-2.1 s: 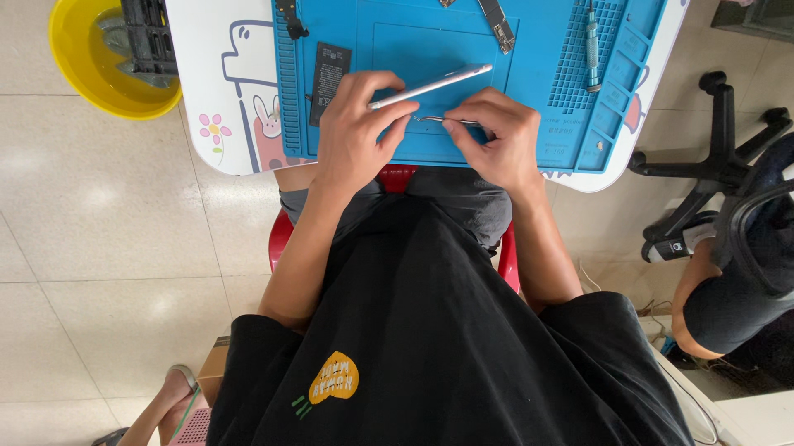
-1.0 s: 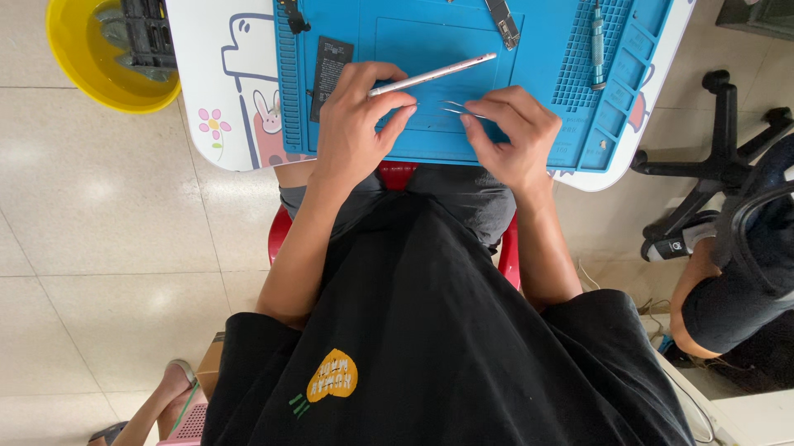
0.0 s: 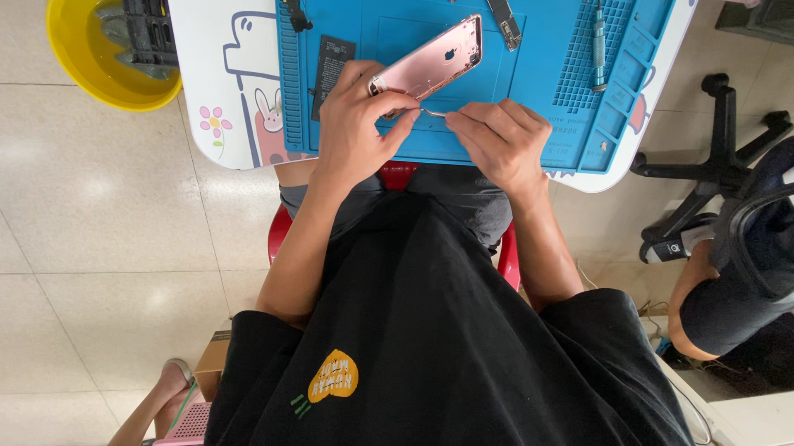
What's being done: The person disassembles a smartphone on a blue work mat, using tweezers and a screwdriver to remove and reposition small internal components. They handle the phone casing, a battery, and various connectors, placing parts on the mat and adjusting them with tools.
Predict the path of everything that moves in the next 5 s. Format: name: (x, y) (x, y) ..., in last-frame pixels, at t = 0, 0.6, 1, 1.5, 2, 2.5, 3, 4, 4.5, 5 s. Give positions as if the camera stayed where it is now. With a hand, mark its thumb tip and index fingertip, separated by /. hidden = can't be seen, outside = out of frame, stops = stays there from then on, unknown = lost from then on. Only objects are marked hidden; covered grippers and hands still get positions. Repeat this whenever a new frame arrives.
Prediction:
pink phone back casing: (428, 66) (434, 71) (433, 79) (436, 83) (437, 86) (437, 84) (437, 84) (427, 82) (429, 84) (424, 74)
curved metal tweezers: (462, 120) (476, 115) (476, 114) (481, 113) (458, 127) (456, 128) (455, 126) (448, 116) stops
left hand: (417, 107)/(414, 104) (408, 99)/(414, 105) (406, 98)/(418, 99) (414, 103)/(416, 103) (415, 105)/(418, 101) (413, 105)/(417, 100) (414, 105)/(416, 101) (398, 109)/(392, 117) (406, 100)/(397, 70) (404, 96)/(396, 46)
right hand: (449, 115)/(451, 118) (455, 109)/(454, 107) (447, 110)/(447, 110) (459, 108)/(457, 105) (443, 120)/(445, 123) (443, 121)/(444, 126) (445, 118)/(443, 123) (443, 108)/(438, 114) stops

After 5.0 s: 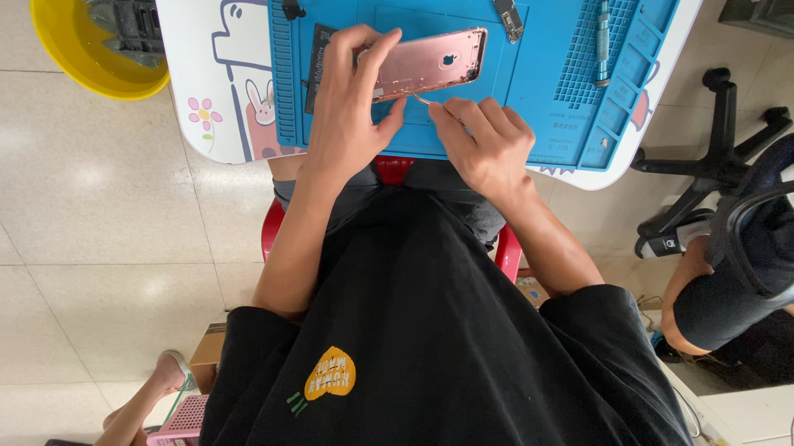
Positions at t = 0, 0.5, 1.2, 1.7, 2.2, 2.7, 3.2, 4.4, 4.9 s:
pink phone back casing: (424, 66) (413, 57) (404, 48) (404, 51) (409, 48) (409, 46) (410, 47) stops
curved metal tweezers: (447, 111) (450, 87) (417, 86) (428, 85) (451, 79) (450, 82) (450, 81) (516, 57) (559, 69)
left hand: (403, 89)/(395, 36) (404, 92)/(393, 77) (401, 84)/(399, 85) (400, 83)/(397, 86) (401, 79)/(398, 86) (403, 80)/(399, 83) (405, 82)/(400, 82) (407, 84)/(405, 90) (411, 87)/(407, 80)
right hand: (442, 103)/(434, 109) (454, 77)/(445, 98) (470, 84)/(453, 110) (432, 66)/(439, 85) (444, 74)/(443, 76) (443, 77)/(442, 79) (441, 77)/(440, 77) (499, 48)/(498, 47) (546, 51)/(548, 51)

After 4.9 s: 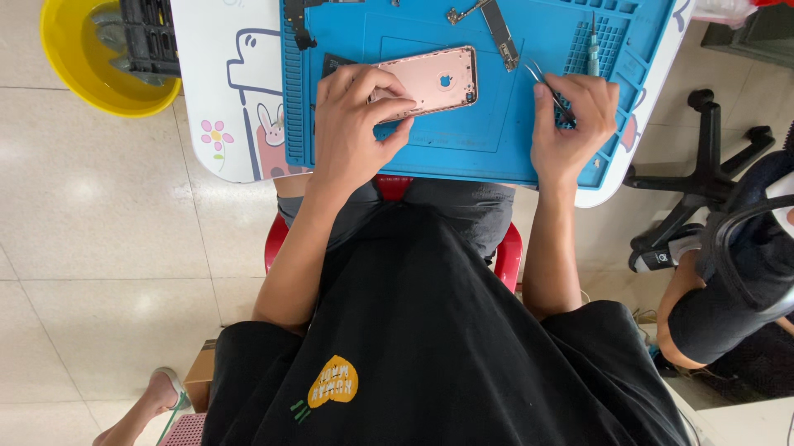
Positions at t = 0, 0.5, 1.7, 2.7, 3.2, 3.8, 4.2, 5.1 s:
curved metal tweezers: (555, 97) (551, 98) (545, 96) (545, 96) (565, 93) (588, 116) (590, 177) (555, 200)
small silver and black phone module: hidden outside outside outside outside (515, 94) (543, 153) (556, 190)
left hand: (416, 112)/(412, 106) (412, 111)/(410, 99) outside outside outside/(495, 4) (499, 89)/(499, 102) (509, 153)/(523, 155) (522, 192)/(522, 194)
right hand: (542, 81)/(543, 80) (570, 80)/(569, 78) (534, 85)/(542, 83) (533, 86)/(542, 82) (558, 91)/(562, 87) (586, 131)/(588, 106) (578, 181)/(589, 166) (552, 199)/(568, 192)

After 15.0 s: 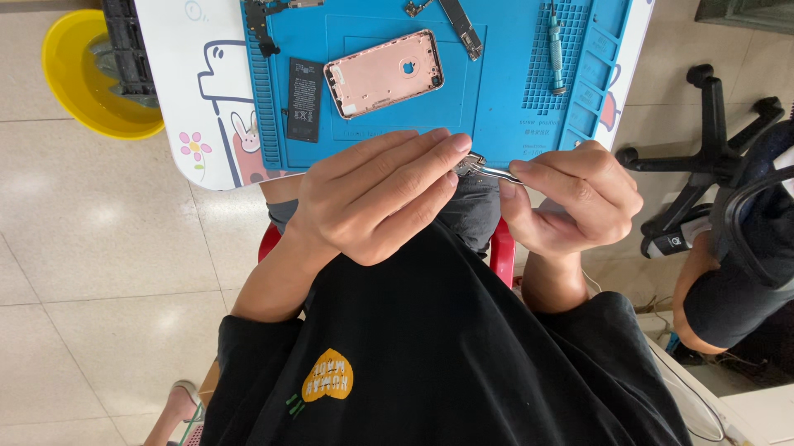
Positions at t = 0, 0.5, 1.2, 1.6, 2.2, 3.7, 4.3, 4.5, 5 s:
curved metal tweezers: (511, 176) (514, 176) (514, 178) (513, 176) (585, 179) (530, 108) (507, 132) (509, 122) (517, 140)
small silver and black phone module: (469, 164) (467, 162) (468, 164) (467, 165) (464, 164) (416, 104) (404, 102) (405, 108) (395, 100)
left hand: (452, 175)/(457, 170) (448, 172)/(457, 167) (450, 173)/(458, 171) (449, 176)/(459, 171) (448, 172)/(456, 162) (411, 105)/(413, 117) (417, 109)/(411, 87) (416, 114)/(412, 95) (405, 111)/(404, 91)
right hand: (505, 175)/(518, 168) (510, 175)/(524, 170) (508, 177)/(520, 171) (509, 173)/(520, 169) (532, 272)/(591, 149) (505, 99)/(509, 86) (490, 118)/(494, 108) (493, 111)/(502, 105) (498, 121)/(505, 125)

